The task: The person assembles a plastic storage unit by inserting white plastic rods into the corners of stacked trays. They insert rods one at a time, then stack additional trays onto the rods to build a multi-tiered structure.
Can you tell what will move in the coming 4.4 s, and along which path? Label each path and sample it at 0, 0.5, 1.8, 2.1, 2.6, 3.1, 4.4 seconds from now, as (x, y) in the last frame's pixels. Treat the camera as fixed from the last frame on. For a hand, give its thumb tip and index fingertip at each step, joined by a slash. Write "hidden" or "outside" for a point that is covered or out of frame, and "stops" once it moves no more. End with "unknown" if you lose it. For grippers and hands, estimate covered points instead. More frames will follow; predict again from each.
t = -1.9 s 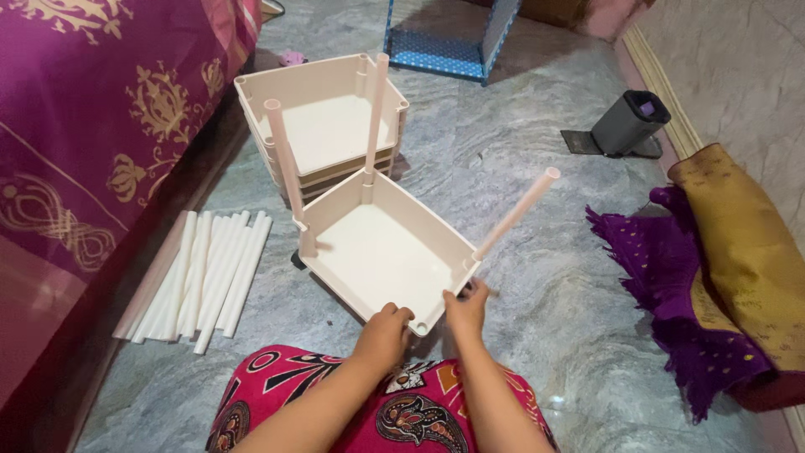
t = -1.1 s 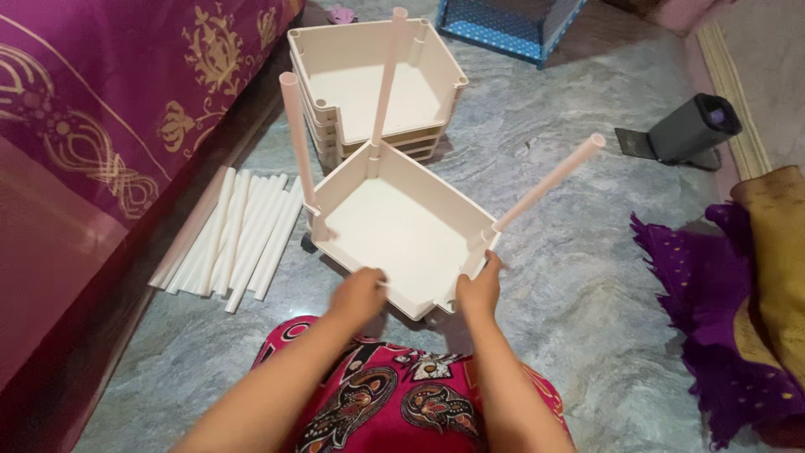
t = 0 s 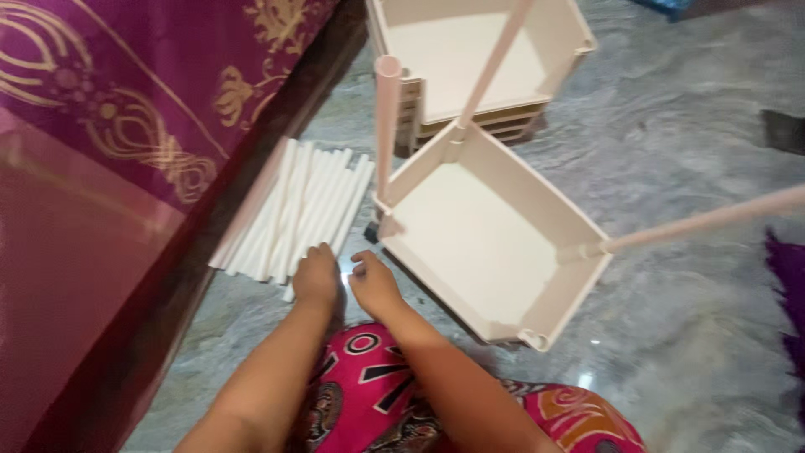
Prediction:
wheeled white base tray with upright rods: (488, 242) (488, 242) (480, 250) (472, 241) (472, 237) (476, 234) (462, 228)
white plastic rod: (347, 220) (326, 212) (653, 318) (624, 335) (595, 330) (596, 325) (609, 338)
left hand: (328, 260)/(325, 255) (329, 278)/(314, 266) (544, 358)/(540, 317) (526, 342)/(526, 316) (524, 343)/(532, 326) (530, 345)/(532, 324) (522, 330)/(519, 314)
right hand: (350, 277)/(356, 260) (312, 245)/(315, 242) (643, 294)/(651, 332) (620, 312)/(618, 348) (573, 319)/(580, 348) (578, 303)/(579, 335) (603, 307)/(593, 309)

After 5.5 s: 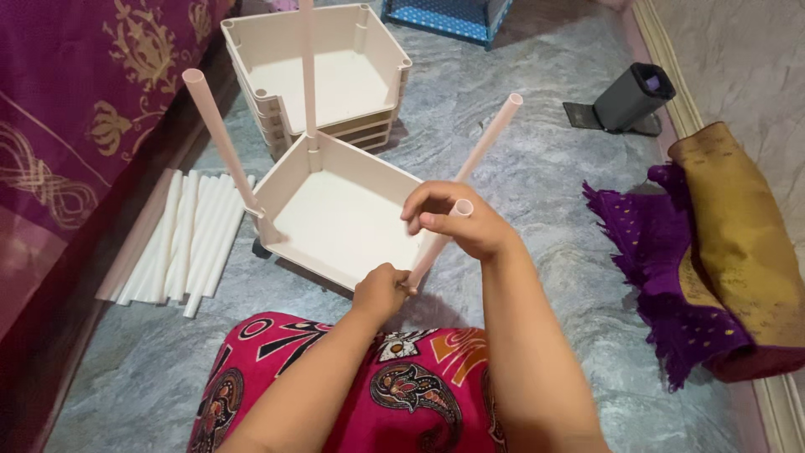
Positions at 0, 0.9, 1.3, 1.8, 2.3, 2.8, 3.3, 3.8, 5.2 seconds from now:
wheeled white base tray with upright rods: (346, 216) (345, 217) (340, 218) (337, 218) (333, 219) (332, 221) (330, 224) (368, 226) (375, 239)
white plastic rod: (435, 247) (437, 246) (434, 244) (435, 248) (423, 239) (428, 243) (430, 245) (483, 236) (521, 220)
left hand: (416, 290)/(411, 279) (413, 287)/(408, 277) (418, 287)/(412, 272) (415, 291)/(412, 276) (411, 284)/(405, 277) (407, 282)/(396, 286) (411, 296)/(406, 269) (350, 287)/(348, 274) (293, 284)/(286, 265)
right hand: (423, 218)/(416, 222) (420, 220)/(416, 224) (424, 202)/(433, 232) (425, 193)/(423, 222) (407, 198)/(413, 230) (431, 188)/(422, 214) (421, 200)/(421, 226) (488, 187)/(507, 183) (434, 278)/(441, 267)

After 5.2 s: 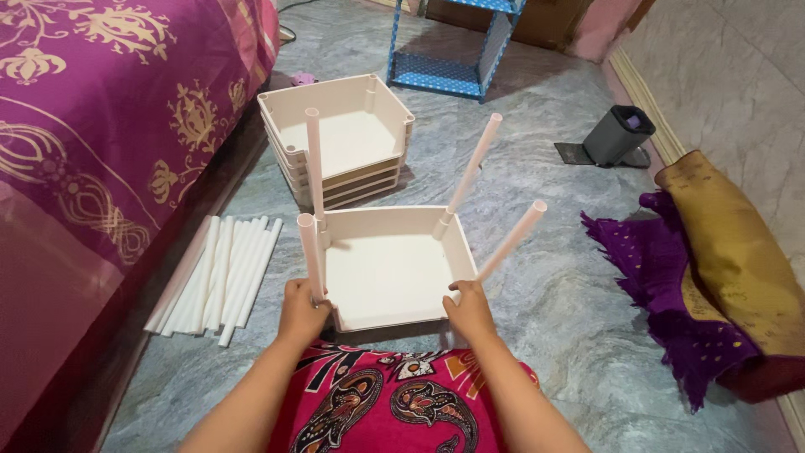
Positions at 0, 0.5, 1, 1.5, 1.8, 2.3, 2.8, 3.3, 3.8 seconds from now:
white plastic tray: (337, 128) (337, 128) (337, 128) (337, 128) (351, 132) (350, 127) (353, 82) (374, 46) (416, 34)
left hand: (327, 305)/(321, 289) (332, 319)/(333, 304) (295, 237)/(294, 233) (295, 178)/(287, 162) (299, 150)/(293, 163) (307, 142)/(294, 151) (301, 101)/(292, 110) (303, 69)/(292, 79) (323, 54)/(308, 66)
right hand: (447, 298)/(453, 288) (447, 289)/(453, 282) (372, 230)/(374, 229) (337, 177)/(338, 183) (344, 174)/(346, 183) (346, 173)/(348, 171) (349, 139)/(352, 136) (364, 117)/(367, 115) (398, 119)/(397, 119)

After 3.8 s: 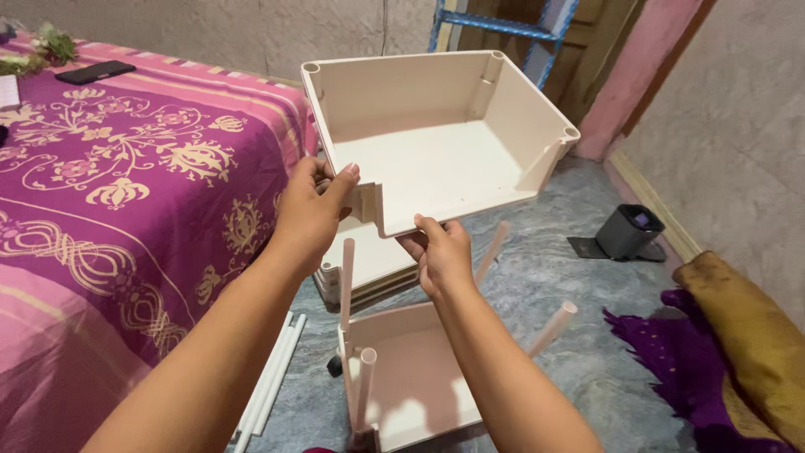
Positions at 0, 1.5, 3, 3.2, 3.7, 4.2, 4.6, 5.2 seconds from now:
white plastic tray: (434, 145) (453, 219) (470, 276) (471, 276) (469, 279) (466, 277) (476, 270) (491, 262)
left hand: (354, 171)/(341, 180) (370, 252)/(356, 260) (419, 369)/(415, 356) (423, 367)/(415, 353) (427, 364)/(418, 357) (432, 363)/(420, 355) (436, 349)/(428, 343) (445, 337)/(438, 330)
right hand: (420, 216)/(420, 215) (415, 319)/(441, 282) (429, 348)/(435, 321) (435, 349)/(441, 323) (440, 353)/(443, 326) (445, 353)/(441, 322) (453, 341)/(447, 310) (459, 330)/(459, 298)

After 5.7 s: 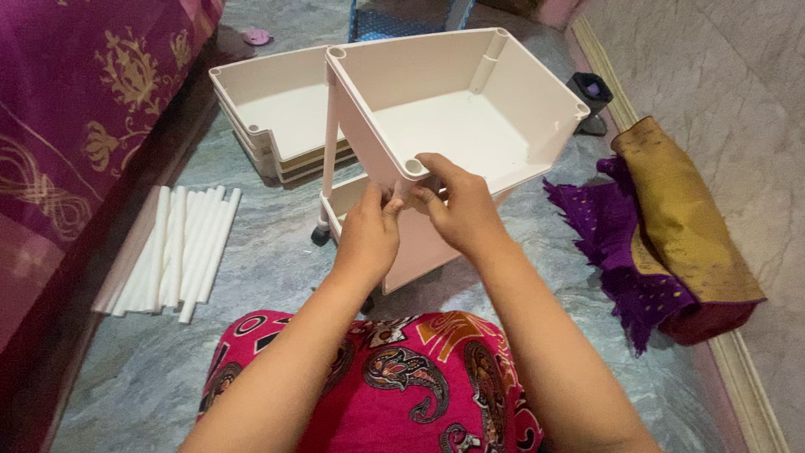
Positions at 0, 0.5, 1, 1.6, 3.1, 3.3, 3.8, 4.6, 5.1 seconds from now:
white plastic tray: (455, 113) (457, 113) (456, 115) (456, 103) (434, 117) stops
left hand: (399, 200)/(390, 197) (395, 205)/(390, 200) (402, 202)/(388, 202) (410, 206)/(393, 210) (376, 207)/(365, 193) (381, 205)/(368, 195) (382, 207)/(374, 196) stops
right hand: (418, 192)/(417, 159) (378, 154)/(395, 164) (380, 140)/(405, 172) (368, 122)/(400, 172) (392, 184)/(396, 138) (361, 169)/(368, 129) (378, 168)/(368, 149) (376, 162)/(370, 148) (374, 169)/(366, 150)

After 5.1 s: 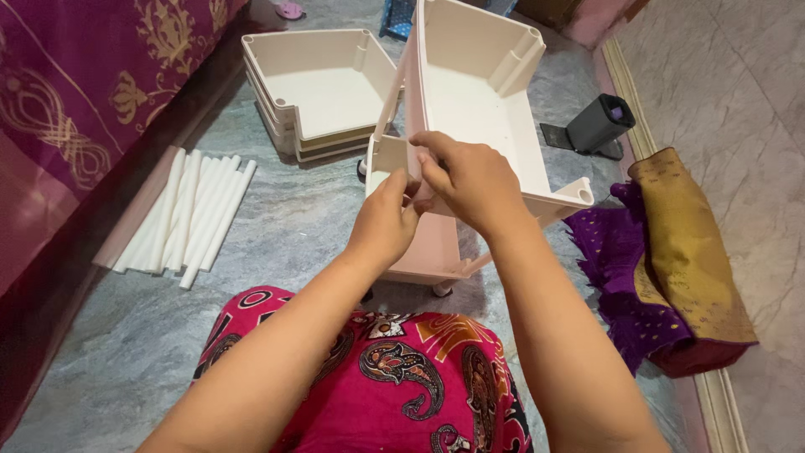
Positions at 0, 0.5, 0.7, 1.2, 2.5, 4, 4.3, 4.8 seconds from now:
wheeled white base tray with upright rods: (425, 229) (425, 229) (425, 229) (425, 229) (436, 234) (445, 231) (445, 231) (441, 224)
white plastic tray: (484, 113) (491, 113) (501, 112) (504, 111) (496, 128) (513, 136) (524, 143) (511, 122)
left hand: (418, 203)/(412, 192) (434, 207)/(419, 197) (443, 207)/(425, 198) (436, 205)/(424, 198) (430, 191)/(428, 174) (380, 149)/(380, 135) (393, 165)/(388, 157) (415, 192)/(410, 176)
right hand: (420, 157)/(413, 137) (429, 110)/(445, 160) (432, 113)/(448, 163) (427, 115)/(443, 168) (515, 214)/(519, 202) (407, 128)/(421, 111) (432, 138)/(430, 128) (437, 148)/(435, 127)

